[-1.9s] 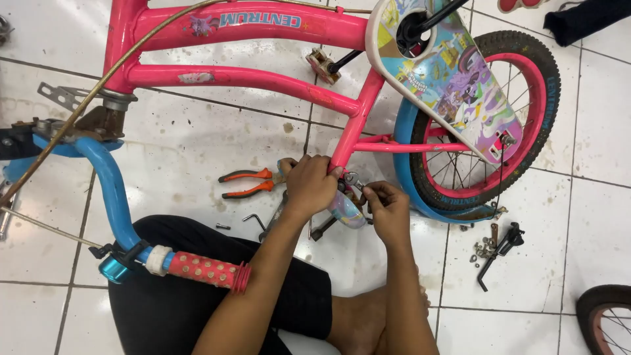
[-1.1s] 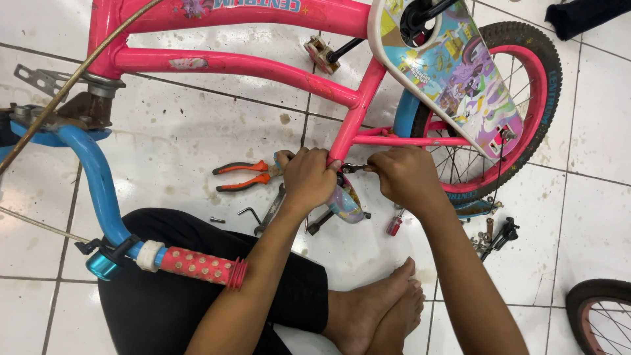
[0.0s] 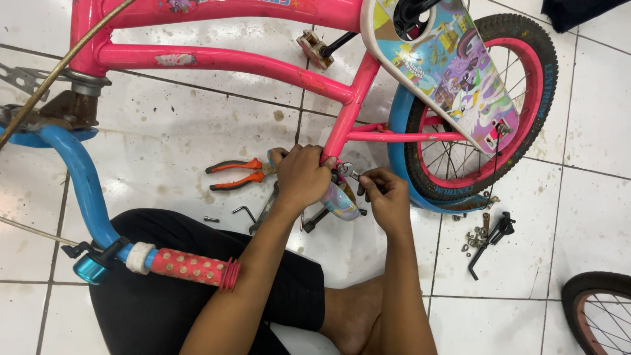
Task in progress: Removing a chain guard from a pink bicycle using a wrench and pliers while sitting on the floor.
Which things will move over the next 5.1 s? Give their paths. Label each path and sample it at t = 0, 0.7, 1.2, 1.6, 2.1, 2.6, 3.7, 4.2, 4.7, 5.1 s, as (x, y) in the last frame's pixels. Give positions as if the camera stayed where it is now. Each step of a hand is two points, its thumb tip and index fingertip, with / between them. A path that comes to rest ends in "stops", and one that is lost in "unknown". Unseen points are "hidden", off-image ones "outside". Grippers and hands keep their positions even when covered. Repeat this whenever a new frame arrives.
small silver open-end wrench: (361, 178) (362, 164) (378, 156) (359, 181) (357, 175) (356, 166) (356, 176) (358, 167) (362, 163) (360, 178)
right hand: (363, 177)/(358, 181) (368, 160)/(369, 162) (383, 157)/(382, 160) (362, 182)/(358, 183) (358, 173)/(353, 174) (363, 162)/(363, 161) (356, 175)/(354, 176) (365, 166)/(364, 167) (369, 158)/(369, 161) (363, 178)/(361, 178)

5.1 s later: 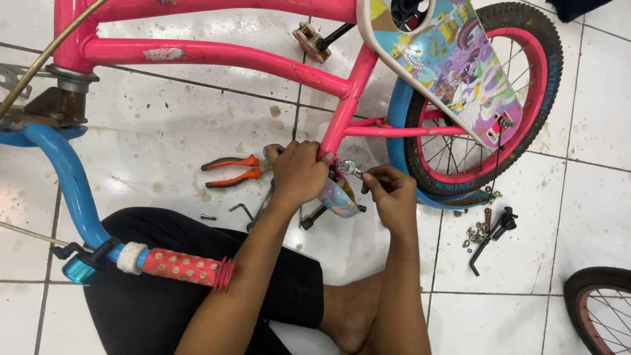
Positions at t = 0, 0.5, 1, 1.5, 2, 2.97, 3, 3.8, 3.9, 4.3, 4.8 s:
small silver open-end wrench: (363, 177) (359, 172) (360, 166) (356, 164) (367, 171) (357, 178) (357, 178) (353, 178) (353, 178) (361, 170) (354, 175)
left hand: (335, 154)/(323, 168) (334, 155)/(324, 169) (332, 156)/(322, 168) (333, 154)/(323, 166) (335, 156)/(324, 170) (335, 158)/(329, 151) stops
right hand: (366, 176)/(363, 177) (361, 172)/(358, 171) (363, 166)/(362, 166) (363, 161)/(358, 162) (370, 170)/(370, 170) (360, 177)/(358, 178) (360, 177)/(358, 179) (354, 179)/(356, 178) (354, 179)/(357, 178) (362, 168)/(367, 171) (361, 170)/(362, 173)

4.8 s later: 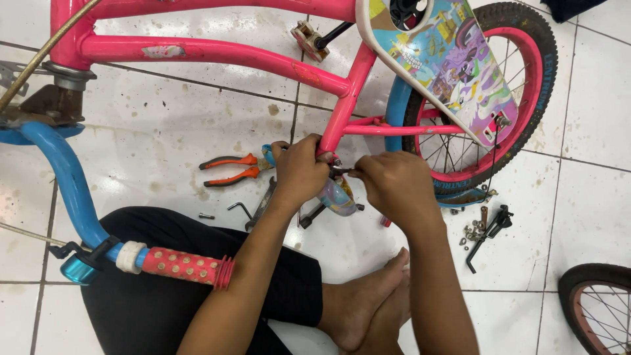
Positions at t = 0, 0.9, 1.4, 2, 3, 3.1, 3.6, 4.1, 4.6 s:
small silver open-end wrench: (351, 172) (352, 175) (356, 171) (354, 175) (358, 175) (369, 173) (358, 173) stops
right hand: (358, 167)/(360, 170) (351, 173)/(354, 174) (356, 171)/(358, 170) (353, 172)/(355, 175) (359, 174)/(362, 177) (368, 173)/(373, 175) (360, 173)/(356, 170) stops

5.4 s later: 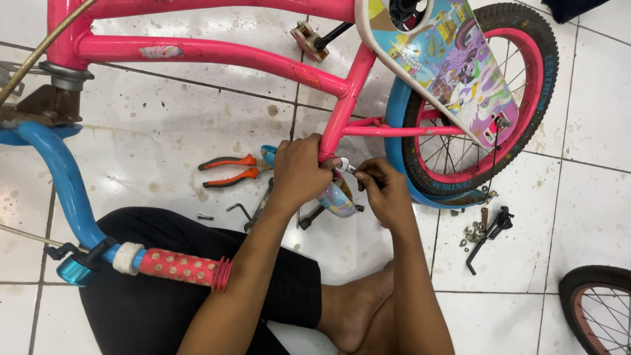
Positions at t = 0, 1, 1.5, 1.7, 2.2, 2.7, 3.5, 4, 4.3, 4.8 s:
small silver open-end wrench: (357, 173) (354, 161) (354, 165) (375, 164) (357, 179) (354, 178) (355, 178) (353, 177) (348, 178) (355, 167)
left hand: (339, 163)/(324, 153) (325, 158)/(324, 161) (324, 152)/(325, 160) (323, 153)/(326, 161) (327, 159)/(324, 157) (327, 159)/(324, 158) (334, 171)/(323, 155) (335, 170)/(323, 153) (334, 170)/(323, 153) (326, 164)/(324, 162)
right hand: (359, 171)/(357, 172) (357, 157)/(358, 154) (369, 163)/(361, 163) (379, 165)/(379, 166) (357, 178)/(356, 177) (355, 177)/(355, 177) (355, 177)/(355, 177) (351, 180)/(355, 177) (348, 178)/(350, 177) (358, 165)/(360, 165)

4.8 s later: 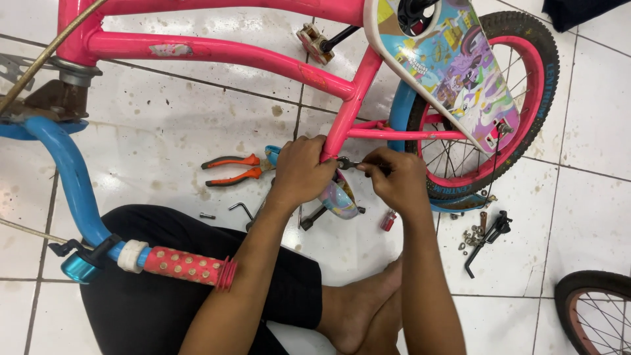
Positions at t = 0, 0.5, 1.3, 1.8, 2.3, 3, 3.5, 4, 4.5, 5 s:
small silver open-end wrench: (360, 167) (348, 165) (354, 179) (354, 177) (358, 170) (353, 167) (360, 182) (358, 179) (358, 176) (359, 168)
right hand: (363, 165)/(365, 165) (360, 161)/(353, 161) (356, 178)/(358, 177) (353, 175)/(355, 176) (355, 168)/(356, 168) (355, 161)/(358, 159) (362, 181)/(365, 180) (357, 178)/(360, 178) (356, 177)/(360, 177) (357, 168)/(360, 166)

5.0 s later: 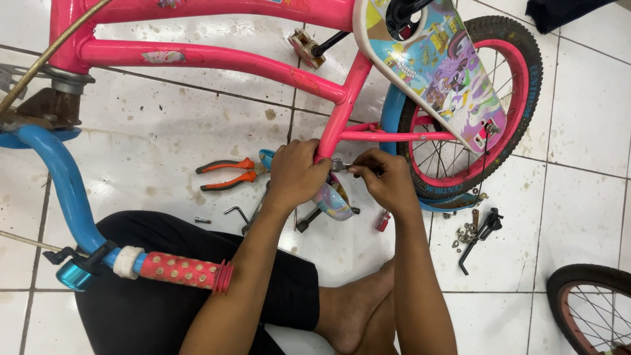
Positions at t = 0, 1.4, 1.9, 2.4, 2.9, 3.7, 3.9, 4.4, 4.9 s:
small silver open-end wrench: (353, 169) (370, 169) (341, 166) stops
right hand: (351, 168)/(354, 167) (350, 167)/(361, 169) (331, 168)/(337, 166) (332, 168)/(340, 166) (338, 164)/(342, 168) (337, 166)/(342, 168) (335, 168)/(334, 170) (335, 171)/(336, 172) (334, 165)/(341, 170)

